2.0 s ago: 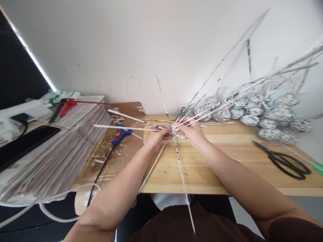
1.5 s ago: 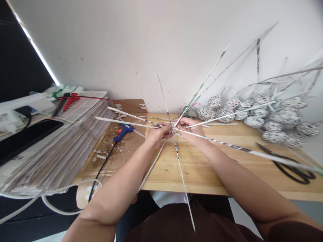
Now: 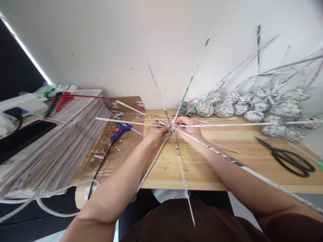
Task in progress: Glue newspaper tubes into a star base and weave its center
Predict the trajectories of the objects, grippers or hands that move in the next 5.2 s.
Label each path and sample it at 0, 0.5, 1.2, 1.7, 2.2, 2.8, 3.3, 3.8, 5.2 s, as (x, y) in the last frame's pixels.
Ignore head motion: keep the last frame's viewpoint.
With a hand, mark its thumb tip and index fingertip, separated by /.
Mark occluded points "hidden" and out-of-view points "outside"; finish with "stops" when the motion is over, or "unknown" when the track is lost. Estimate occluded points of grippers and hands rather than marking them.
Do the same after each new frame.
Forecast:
left hand: (173, 125)/(170, 125) (173, 125)/(170, 125) (171, 123)/(169, 124) (170, 120)/(166, 123) (171, 122)/(167, 123) (171, 121)/(166, 123) (171, 122)/(167, 123) (170, 121)/(166, 124) (168, 120)/(165, 124)
right hand: (172, 125)/(174, 125) (172, 125)/(173, 126) (173, 123)/(175, 125) (172, 128)/(169, 121) (172, 125)/(169, 125) (172, 126)/(170, 125) (173, 124)/(170, 125) (175, 125)/(171, 118) (177, 126)/(174, 122)

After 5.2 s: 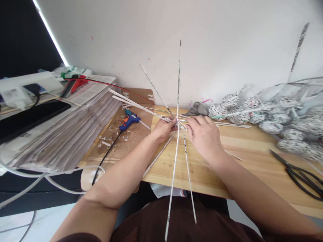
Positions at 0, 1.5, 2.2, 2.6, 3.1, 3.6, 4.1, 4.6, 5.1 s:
woven newspaper tube star base: (179, 123) (180, 126) (178, 123) (179, 124) (182, 124) (182, 125) stops
left hand: (180, 118)/(176, 122) (184, 123)/(179, 124) (180, 119)/(176, 121) (183, 121)/(178, 122) (184, 123)/(180, 123) (184, 121)/(181, 123) (185, 125)/(183, 125) (187, 126)/(184, 126) (188, 126)/(181, 121)
right hand: (189, 125)/(186, 121) (188, 126)/(184, 124) (182, 124)/(182, 123) (180, 126)/(181, 122) (187, 119)/(184, 119) (184, 121)/(183, 120) stops

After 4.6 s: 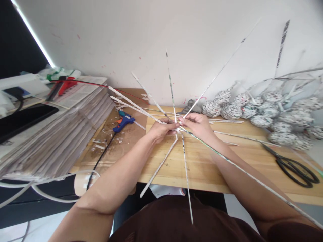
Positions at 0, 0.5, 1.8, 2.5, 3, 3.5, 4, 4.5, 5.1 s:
woven newspaper tube star base: (179, 126) (178, 126) (174, 119) (182, 119) (181, 120) (180, 121) (176, 123) stops
left hand: (181, 125)/(178, 124) (182, 125)/(176, 120) (175, 116)/(167, 115) (174, 119)/(176, 119) (171, 113)/(174, 115) (179, 120)/(178, 117) (179, 121)/(174, 120) (177, 122)/(174, 121) (176, 121)/(173, 121)
right hand: (179, 119)/(181, 122) (178, 119)/(179, 122) (176, 119)/(174, 116) (185, 114)/(184, 116) (183, 116)/(182, 117) (182, 117)/(181, 119) (178, 122)/(178, 120) (177, 124)/(179, 125) (176, 123)/(177, 125)

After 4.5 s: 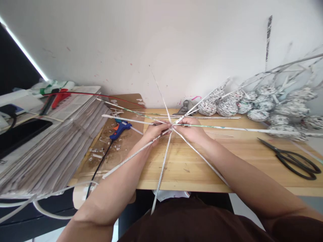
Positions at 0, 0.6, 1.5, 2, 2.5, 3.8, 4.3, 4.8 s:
right hand: (173, 126)/(175, 127) (172, 126)/(173, 127) (173, 122)/(173, 126) (175, 120)/(176, 123) (174, 124)/(175, 123) (172, 123)/(174, 120) (171, 124)/(172, 124) (172, 126)/(168, 124)

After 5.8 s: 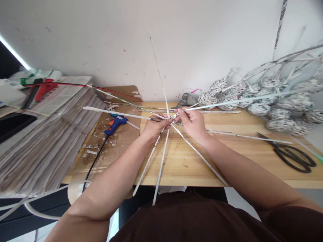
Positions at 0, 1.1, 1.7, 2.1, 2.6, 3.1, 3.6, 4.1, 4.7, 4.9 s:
woven newspaper tube star base: (172, 120) (170, 120) (170, 122) (167, 122) (167, 122) (166, 119) (164, 118) (168, 115) (171, 116) (175, 112)
left hand: (175, 120)/(168, 118) (174, 119)/(166, 119) (174, 121)/(167, 120) (169, 117)/(168, 119) (170, 116)/(168, 119) (167, 115)/(164, 117) (168, 114)/(162, 117) (168, 111)/(165, 113) (172, 114)/(170, 110) (173, 119)/(173, 103)
right hand: (178, 110)/(174, 113) (179, 109)/(182, 113) (174, 119)/(173, 120) (172, 121)/(170, 122) (171, 122)/(169, 122) (171, 120)/(171, 121) (171, 119)/(174, 120) (167, 119)/(166, 114) (172, 116)/(169, 111) (179, 109)/(176, 104)

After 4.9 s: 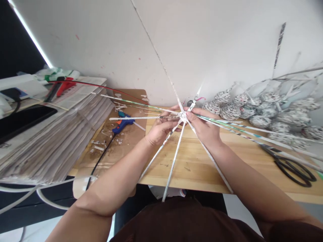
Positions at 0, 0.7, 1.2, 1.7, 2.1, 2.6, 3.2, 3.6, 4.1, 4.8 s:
woven newspaper tube star base: (183, 116) (180, 124) (179, 129) (179, 131) (177, 132) (178, 134) stops
left hand: (181, 123)/(181, 108) (181, 127)/(182, 123) (174, 118)/(176, 127) (177, 129)/(177, 124) (181, 132)/(177, 128) (184, 128)/(181, 121) (181, 128)/(180, 130) (180, 125)/(178, 129) (183, 136)/(178, 137) (184, 137)/(179, 138)
right hand: (188, 113)/(185, 109) (180, 121)/(180, 120) (179, 125)/(179, 125) (180, 129)/(179, 128) (180, 128)/(179, 127) (181, 129)/(177, 123) (181, 130)/(176, 123) (181, 131)/(176, 124) (181, 131)/(177, 124) (181, 134)/(183, 132)

